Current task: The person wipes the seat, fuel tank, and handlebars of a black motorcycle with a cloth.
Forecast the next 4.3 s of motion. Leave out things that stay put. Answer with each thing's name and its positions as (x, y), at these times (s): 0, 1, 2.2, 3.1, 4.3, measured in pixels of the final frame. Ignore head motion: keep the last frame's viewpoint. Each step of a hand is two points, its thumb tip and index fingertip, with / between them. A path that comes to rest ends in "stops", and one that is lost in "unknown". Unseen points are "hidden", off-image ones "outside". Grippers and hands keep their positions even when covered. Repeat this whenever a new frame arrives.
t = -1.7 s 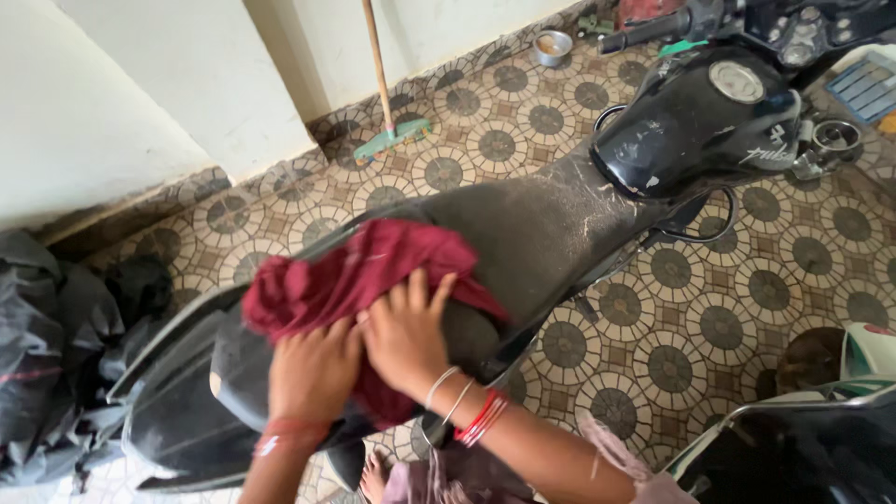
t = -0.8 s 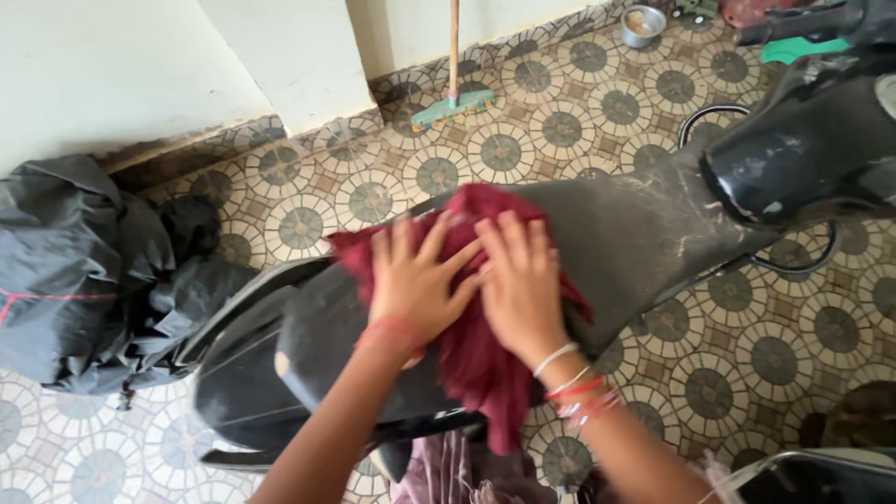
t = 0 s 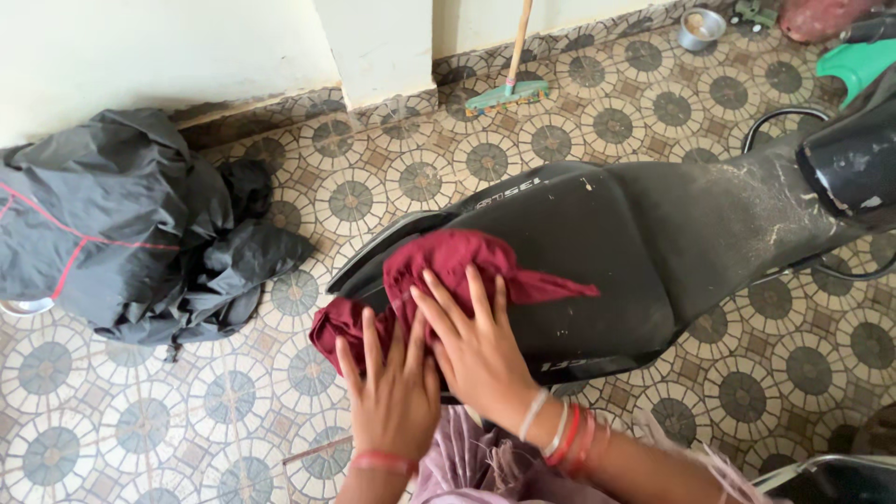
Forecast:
maroon cloth: (431, 290) (396, 282) (495, 250) (443, 268) (394, 260)
left hand: (430, 360)/(417, 311) (382, 359)/(375, 316) (529, 236)/(534, 210) (455, 286)/(450, 229) (335, 291)/(359, 262)
right hand: (429, 345)/(418, 289) (398, 341)/(372, 296) (530, 229)/(538, 192) (454, 261)/(456, 216) (349, 286)/(381, 238)

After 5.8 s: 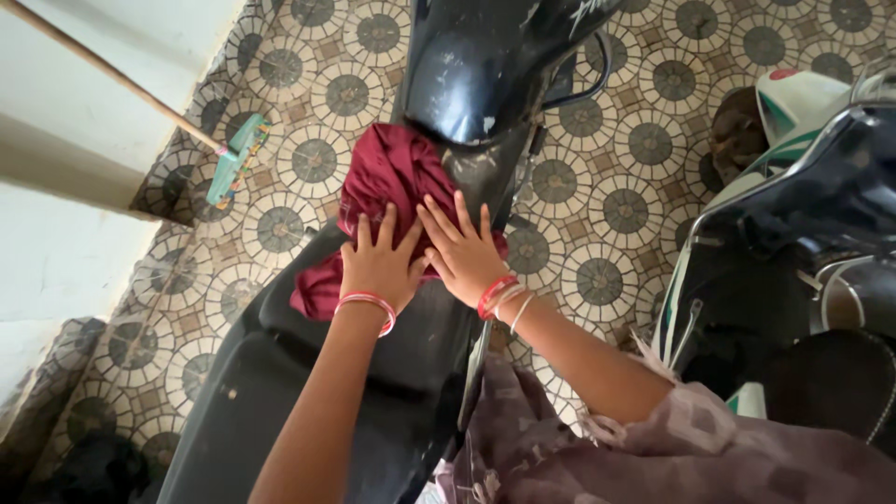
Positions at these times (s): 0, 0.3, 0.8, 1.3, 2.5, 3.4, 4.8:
maroon cloth: (396, 210) (366, 289) (353, 298) (397, 220) outside (368, 277) (283, 440)
left hand: (424, 260)/(414, 216) (383, 376)/(379, 334) (376, 368)/(369, 323) (435, 254)/(430, 207) outside (396, 268)/(371, 223) (257, 444)/(223, 412)
right hand: (427, 253)/(421, 207) (384, 372)/(388, 314) (381, 346)/(375, 306) (437, 239)/(433, 204) outside (390, 268)/(380, 230) (321, 402)/(302, 369)

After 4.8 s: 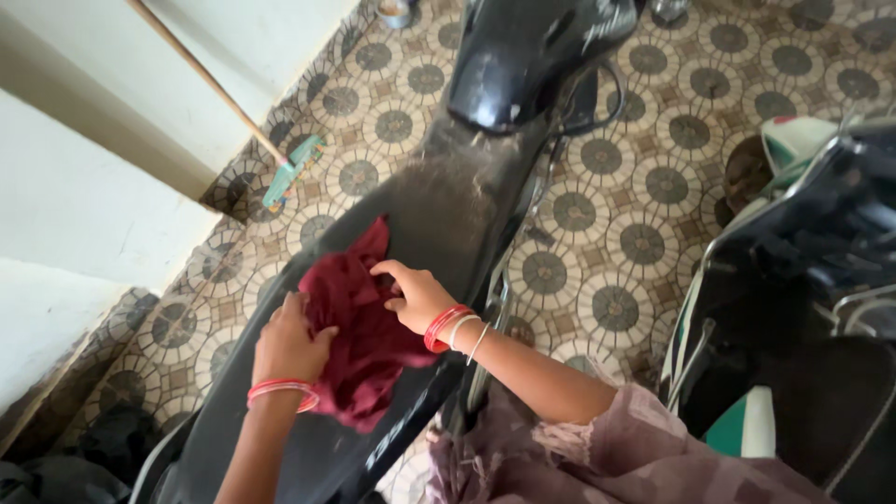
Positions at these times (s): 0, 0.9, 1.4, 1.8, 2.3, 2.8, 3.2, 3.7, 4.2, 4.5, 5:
maroon cloth: (354, 329) (465, 217) (474, 174) (525, 67) (546, 16) outside outside (524, 58) (528, 62) (537, 5) outside
left hand: (334, 327)/(308, 300) (478, 211)/(458, 183) (473, 153)/(464, 111) (514, 38)/outside (561, 27)/outside outside outside (502, 78)/(472, 62) (506, 47)/(480, 31) outside outside
right hand: (388, 301)/(377, 269) (484, 213)/(470, 178) (491, 137)/(473, 105) (542, 10)/outside outside outside outside (487, 61)/(475, 40) (490, 21)/(480, 15) outside outside

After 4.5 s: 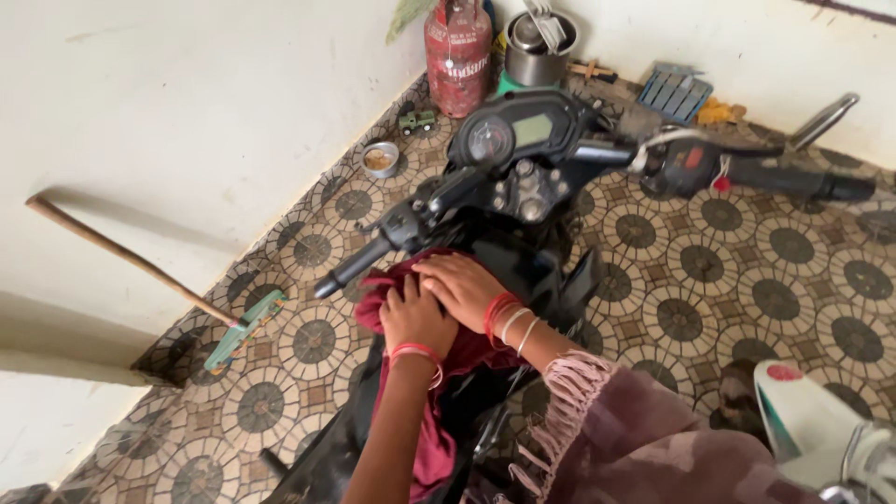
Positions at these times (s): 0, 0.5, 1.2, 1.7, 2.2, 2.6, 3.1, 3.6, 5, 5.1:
maroon cloth: (431, 333) (488, 296) (425, 369) (436, 335) (471, 301) (478, 315) (437, 358) (499, 311) (437, 389) (442, 381)
left hand: (445, 301)/(420, 273) (533, 255)/(515, 225) (424, 407)/(379, 370) (430, 299)/(405, 279) (518, 261)/(485, 223) (504, 364)/(496, 303) (471, 442)/(463, 361) (550, 325)/(548, 267) (451, 431)/(405, 373) (458, 410)/(417, 353)
right hand: (429, 284)/(420, 269) (528, 238)/(513, 227) (389, 405)/(370, 360) (401, 289)/(393, 278) (504, 246)/(486, 229) (499, 337)/(489, 303) (453, 437)/(442, 387) (547, 324)/(546, 281) (439, 438)/(399, 403) (445, 424)/(408, 384)

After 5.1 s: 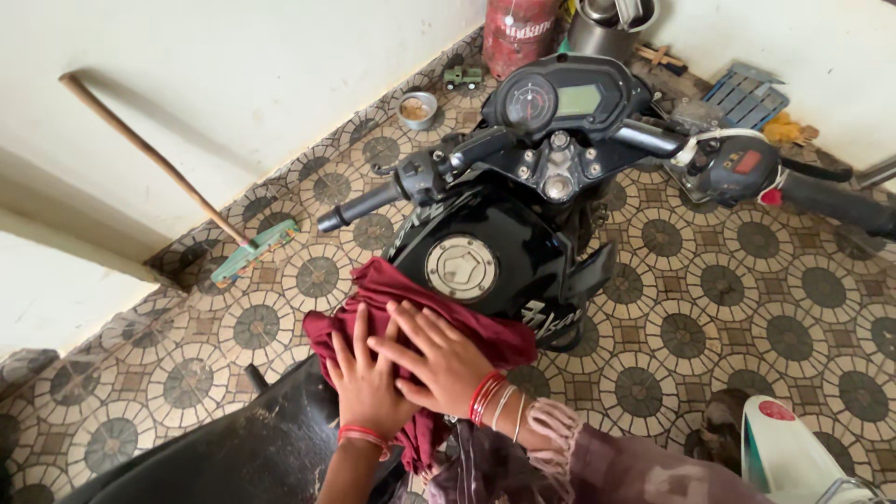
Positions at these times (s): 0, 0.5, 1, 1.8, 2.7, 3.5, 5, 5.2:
maroon cloth: (409, 343) (466, 279) (492, 281) (393, 334) (476, 301) (419, 313) (519, 260) (478, 286)
left hand: (421, 374)/(392, 310) (502, 246)/(471, 196) (545, 288)/(546, 238) (394, 380)/(364, 310) (542, 280)/(539, 224) (395, 310)/(372, 278) (555, 287)/(552, 225) (476, 365)/(486, 302)
right hand: (401, 386)/(371, 338) (485, 233)/(470, 196) (545, 277)/(546, 238) (354, 374)/(329, 329) (544, 269)/(539, 225) (376, 304)/(359, 265) (551, 268)/(552, 226) (484, 351)/(486, 293)

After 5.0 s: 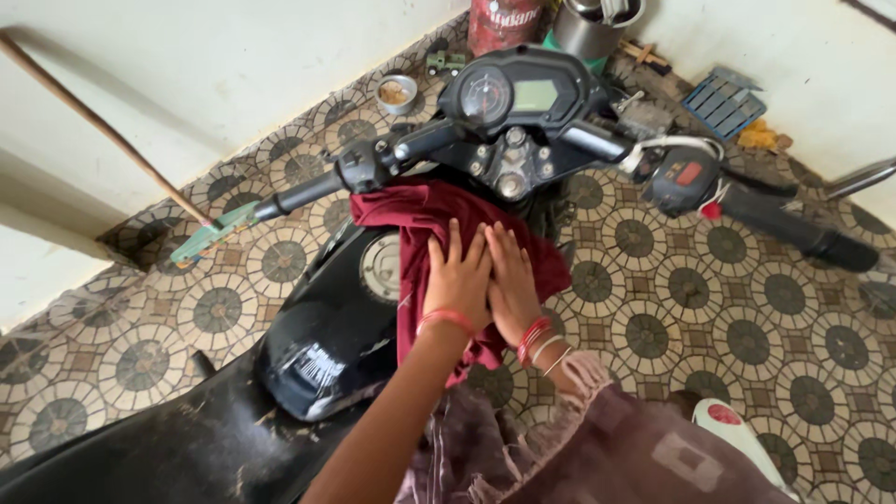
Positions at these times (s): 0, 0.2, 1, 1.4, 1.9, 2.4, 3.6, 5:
maroon cloth: (455, 263) (408, 288) (366, 311) (440, 271) (436, 275) (417, 295) (398, 292) (387, 296)
left hand: (488, 293)/(488, 231) (401, 366)/(414, 305) (413, 387)/(404, 290) (496, 293)/(480, 212) (455, 312)/(445, 244) (438, 335)/(426, 262) (406, 278)/(391, 234) (389, 282)/(345, 251)
right hand: (486, 274)/(491, 232) (409, 353)/(413, 296) (399, 375)/(396, 309) (474, 272)/(481, 215) outside/(629, 433) outside/(570, 463) (394, 245)/(391, 217) (347, 257)/(347, 230)

